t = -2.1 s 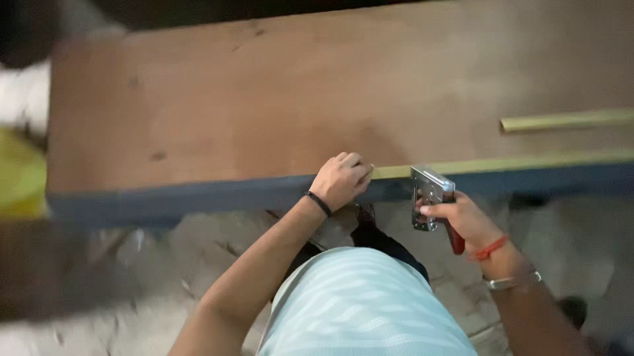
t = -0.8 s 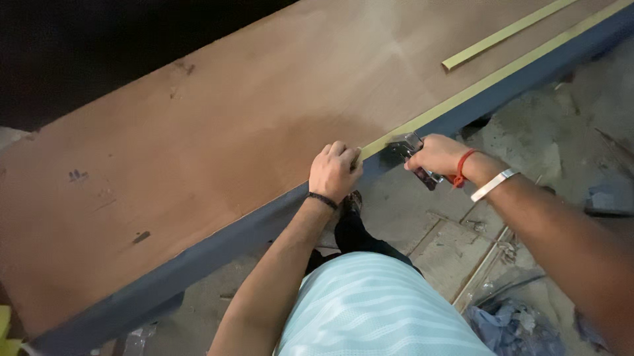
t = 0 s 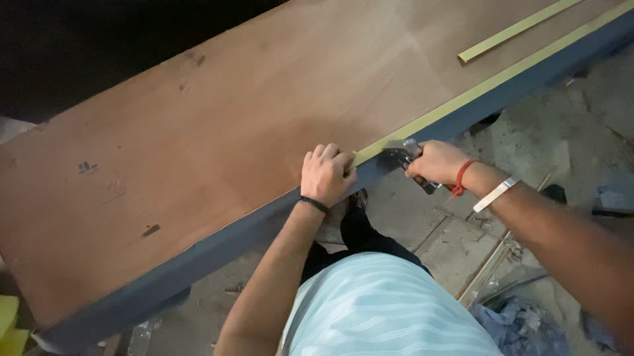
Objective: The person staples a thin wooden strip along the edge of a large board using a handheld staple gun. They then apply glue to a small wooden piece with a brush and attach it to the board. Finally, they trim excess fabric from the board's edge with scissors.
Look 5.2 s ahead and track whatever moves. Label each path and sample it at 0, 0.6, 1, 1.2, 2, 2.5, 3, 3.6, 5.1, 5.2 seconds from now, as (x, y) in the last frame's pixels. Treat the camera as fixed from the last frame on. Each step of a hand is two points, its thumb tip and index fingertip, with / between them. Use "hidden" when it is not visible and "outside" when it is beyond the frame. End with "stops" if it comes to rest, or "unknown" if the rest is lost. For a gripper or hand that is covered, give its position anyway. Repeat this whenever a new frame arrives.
metal staple gun with red handle: (412, 160) (400, 156) (394, 167) (389, 165) (378, 169) (378, 178) (366, 173) (373, 160) (408, 85) (408, 85)
thin yellow wooden strip: (527, 25) (527, 25) (527, 25) (527, 25) (527, 25) (527, 25) (527, 25) (527, 25) outside (483, 12)
left hand: (352, 166)/(351, 160) (336, 171)/(335, 163) (335, 171)/(334, 166) (336, 169)/(334, 165) (336, 172)/(333, 166) (325, 169)/(334, 162) (321, 166)/(332, 156) (325, 169)/(332, 163) (326, 104)/(322, 101) (285, 121)/(283, 116)
right hand: (410, 173)/(416, 174) (400, 168)/(410, 177) (391, 179)/(400, 185) (385, 177)/(397, 188) (370, 176)/(384, 183) (371, 190)/(379, 194) (373, 193)/(382, 188) (384, 182)/(389, 162) (353, 106)/(344, 93) (355, 97)/(347, 82)

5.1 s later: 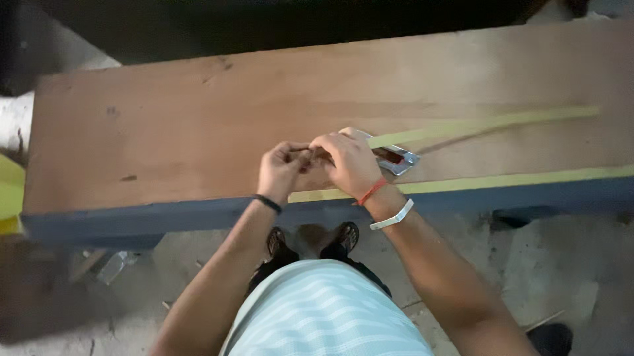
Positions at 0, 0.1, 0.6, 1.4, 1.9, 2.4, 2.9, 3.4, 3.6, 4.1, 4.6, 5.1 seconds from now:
metal staple gun with red handle: (394, 158) (394, 158) (394, 158) (394, 158) (394, 158) (394, 158) (392, 157) (339, 214) (325, 224) (322, 230) (318, 220) (304, 220)
thin yellow wooden strip: (461, 127) (410, 135) (122, 182) (86, 215) (111, 214) (112, 218) (111, 216) (110, 215) (113, 218) (122, 217) (103, 219) (106, 218)
left hand: (308, 151)/(308, 146) (269, 151)/(270, 147) (209, 177)/(211, 159) (172, 210)/(179, 198) (265, 216)/(268, 205) (276, 208)/(275, 203) (280, 209)/(279, 200) (282, 208)/(279, 204) (283, 210)/(281, 202) (286, 210)/(285, 203) (248, 212)/(256, 206) (246, 213)/(253, 206)
right hand: (323, 163)/(317, 149) (329, 156)/(324, 141) (235, 177)/(233, 167) (289, 213)/(294, 204) (293, 216)/(298, 201) (298, 209)/(300, 201) (356, 202)/(390, 160) (340, 238)/(347, 228) (313, 239)/(328, 233) (304, 241)/(313, 241) (307, 233)/(321, 245) (294, 228)/(305, 233)

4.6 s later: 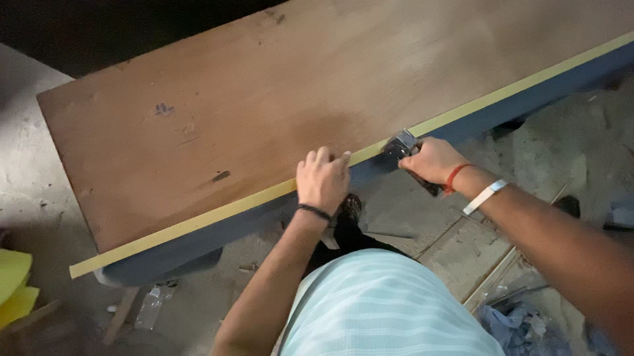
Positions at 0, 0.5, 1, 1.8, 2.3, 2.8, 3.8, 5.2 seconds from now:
metal staple gun with red handle: (405, 152) (393, 157) (387, 168) (364, 172) (358, 180) (347, 188) (316, 186) (303, 212)
thin yellow wooden strip: (241, 206) (240, 206) (240, 204) (242, 202) (244, 203) (242, 203) (241, 204) (256, 199)
left hand: (346, 165)/(350, 156) (339, 168)/(345, 159) (339, 167)/(345, 156) (309, 175)/(310, 169) (312, 177)/(314, 171) (291, 181)/(289, 186) (285, 189)/(286, 180) (265, 206)/(262, 197)
right hand: (405, 166)/(421, 173) (392, 166)/(403, 167) (385, 182)/(398, 187) (357, 180)/(373, 179) (354, 192)/(369, 198) (346, 201)/(355, 202) (317, 193)/(328, 192) (306, 222)/(316, 225)

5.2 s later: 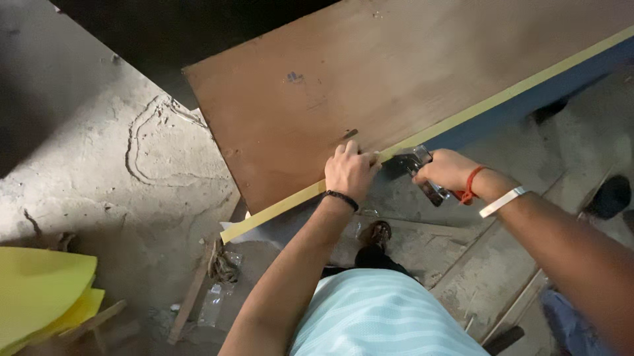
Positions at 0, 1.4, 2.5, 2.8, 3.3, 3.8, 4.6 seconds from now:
metal staple gun with red handle: (420, 168) (390, 161) (368, 179) (366, 188) (349, 194) (331, 195) (318, 212)
thin yellow wooden strip: (369, 161) (365, 160) (367, 161) (365, 162) (363, 165) (359, 166) (353, 168)
left hand: (379, 167)/(374, 159) (355, 173)/(353, 164) (327, 187)/(327, 178) (299, 203)/(298, 192) (290, 208)/(288, 199) (284, 213)/(282, 200) (261, 218)/(263, 207)
right hand: (417, 180)/(426, 183) (391, 174)/(404, 181) (375, 195)/(388, 201) (364, 205)/(370, 204) (345, 212)/(358, 217) (330, 208)/(340, 205) (319, 232)/(330, 226)

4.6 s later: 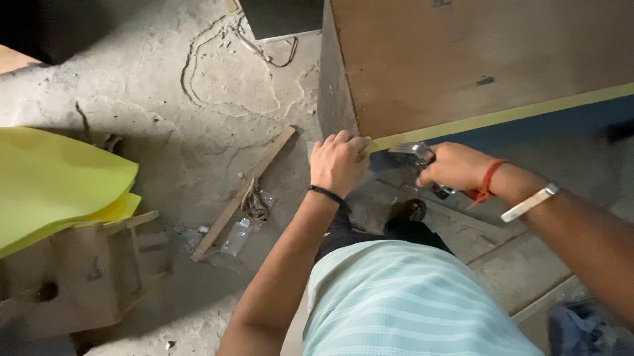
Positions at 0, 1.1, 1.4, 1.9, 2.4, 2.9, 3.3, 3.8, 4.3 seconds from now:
metal staple gun with red handle: (421, 161) (402, 159) (396, 152) (391, 141) (384, 142) (385, 179) (433, 137) (420, 108) (421, 97)
thin yellow wooden strip: (494, 119) (494, 116) (495, 117) (500, 111) (499, 112) (493, 143) (488, 141) (501, 116) (494, 104)
left hand: (364, 151)/(368, 142) (365, 154)/(367, 141) (365, 155)/(366, 142) (351, 153)/(340, 140) (350, 154)/(344, 141) (348, 179)/(342, 158) (341, 174)/(336, 161) (347, 147)/(343, 145) (324, 130)/(325, 130)
right hand: (419, 182)/(427, 179) (405, 181)/(422, 183) (393, 162)/(405, 158) (413, 156)/(412, 150) (415, 147)/(416, 152) (407, 190)/(407, 186) (452, 149)/(450, 147) (444, 116)/(444, 114) (445, 110)/(450, 108)

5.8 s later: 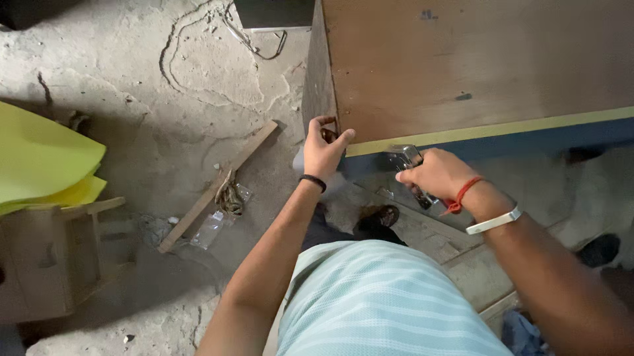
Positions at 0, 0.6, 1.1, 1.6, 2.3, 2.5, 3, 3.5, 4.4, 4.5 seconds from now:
metal staple gun with red handle: (411, 170) (405, 171) (396, 170) (434, 173) (440, 173) (446, 170) (439, 191) (451, 196) (498, 210) (510, 210)
left hand: (350, 131)/(330, 121) (351, 127)/(334, 123) (353, 126)/(335, 123) (353, 128)/(335, 125) (345, 130)/(330, 125) (344, 131)/(328, 127) (336, 130)/(321, 124) (398, 175)/(410, 142) (437, 169)/(423, 138) (478, 172)/(469, 143)
right hand: (402, 178)/(420, 190) (402, 189)/(403, 182) (391, 190)/(396, 189) (425, 185)/(438, 193) (437, 196)/(437, 184) (441, 190)/(446, 188) (428, 210)/(427, 197) (438, 208)/(439, 197) (494, 213)/(481, 210) (505, 215)/(492, 213)

